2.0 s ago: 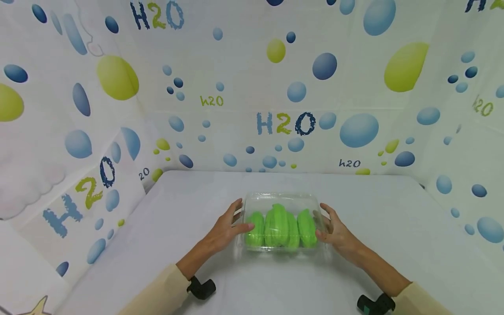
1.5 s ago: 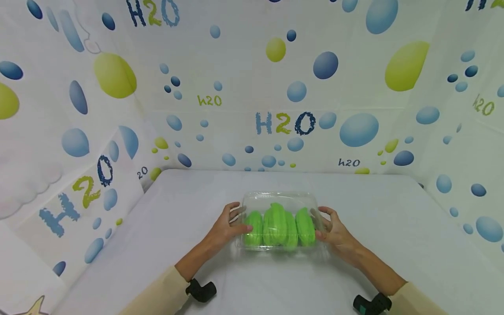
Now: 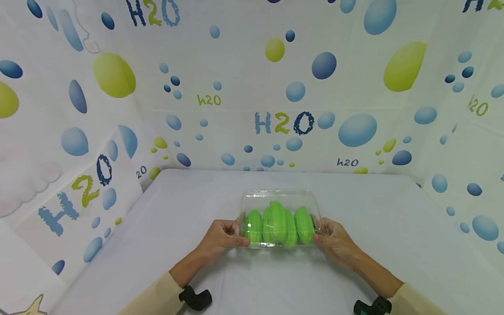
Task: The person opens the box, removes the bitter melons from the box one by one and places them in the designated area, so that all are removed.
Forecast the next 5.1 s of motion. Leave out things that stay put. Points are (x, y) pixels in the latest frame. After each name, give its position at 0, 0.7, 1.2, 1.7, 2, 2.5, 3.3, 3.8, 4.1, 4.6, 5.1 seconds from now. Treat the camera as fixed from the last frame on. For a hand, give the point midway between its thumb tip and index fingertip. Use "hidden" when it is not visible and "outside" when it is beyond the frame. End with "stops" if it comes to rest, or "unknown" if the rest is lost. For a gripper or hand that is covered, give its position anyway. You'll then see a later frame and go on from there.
clear plastic clamshell box: (280, 221) (280, 221) (280, 221) (278, 220) (278, 218) (279, 211) (278, 204) (277, 205) (278, 206) (276, 211) (276, 214)
left hand: (236, 241) (237, 239) (238, 228) (234, 204) (229, 193) (227, 187) (236, 191) (237, 194) stops
right hand: (306, 232) (312, 238) (316, 224) (310, 213) (306, 203) (308, 174) (306, 163) (305, 170) (304, 173) (302, 181) (299, 186)

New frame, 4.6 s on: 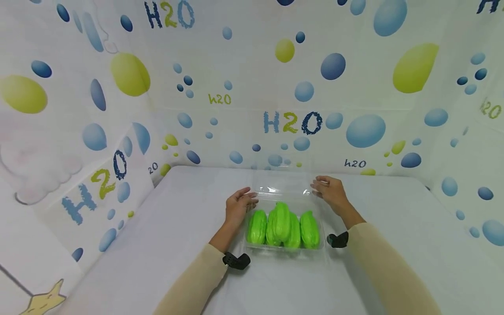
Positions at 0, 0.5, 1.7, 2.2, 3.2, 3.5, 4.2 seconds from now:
right hand: (309, 181) (306, 186) (317, 192) (313, 196) (283, 203) (276, 204) (267, 213)

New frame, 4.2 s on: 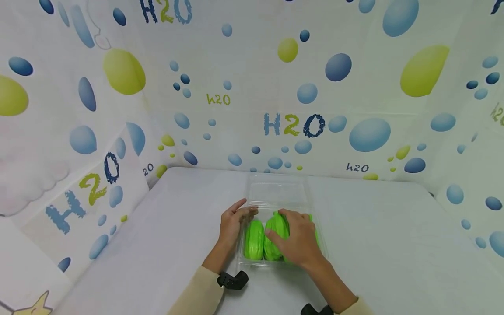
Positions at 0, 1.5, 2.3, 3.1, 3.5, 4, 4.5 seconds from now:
green bitter melon: (281, 232) (285, 223) (304, 211) (320, 208) (324, 209) (328, 211) (333, 216)
right hand: (267, 220) (276, 215) (297, 204) (314, 200) (319, 199) (324, 202) (328, 205)

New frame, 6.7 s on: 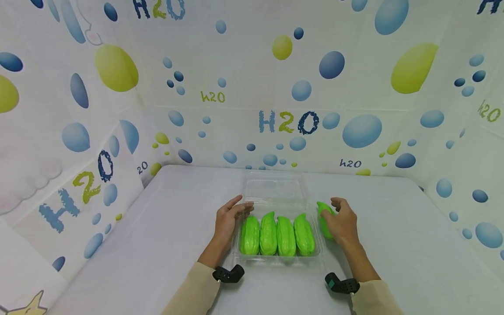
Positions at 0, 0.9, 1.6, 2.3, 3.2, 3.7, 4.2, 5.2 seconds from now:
right hand: (323, 204) (320, 199) (305, 200) (293, 207) (281, 216) (276, 220) stops

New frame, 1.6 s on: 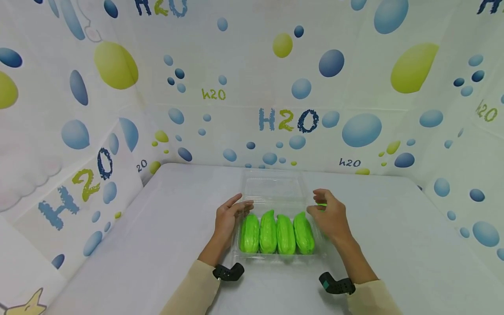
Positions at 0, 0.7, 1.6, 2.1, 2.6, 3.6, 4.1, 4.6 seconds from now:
green bitter melon: (285, 234) (285, 234) (285, 234) (285, 234) (284, 234) (284, 231) (283, 230) (283, 221)
right hand: (305, 199) (292, 206) (280, 214) (276, 218) (276, 220) (276, 218) (275, 217) (274, 208)

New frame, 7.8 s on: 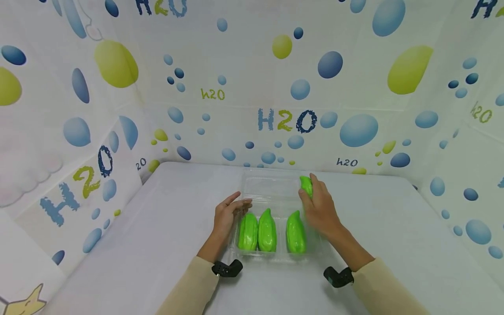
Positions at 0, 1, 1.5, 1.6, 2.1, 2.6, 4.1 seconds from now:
green bitter melon: (309, 196) (333, 194) (339, 199) (340, 200) (344, 206) (343, 210) (333, 218)
right hand: (300, 181) (325, 179) (332, 182) (332, 183) (336, 189) (333, 194) (326, 198)

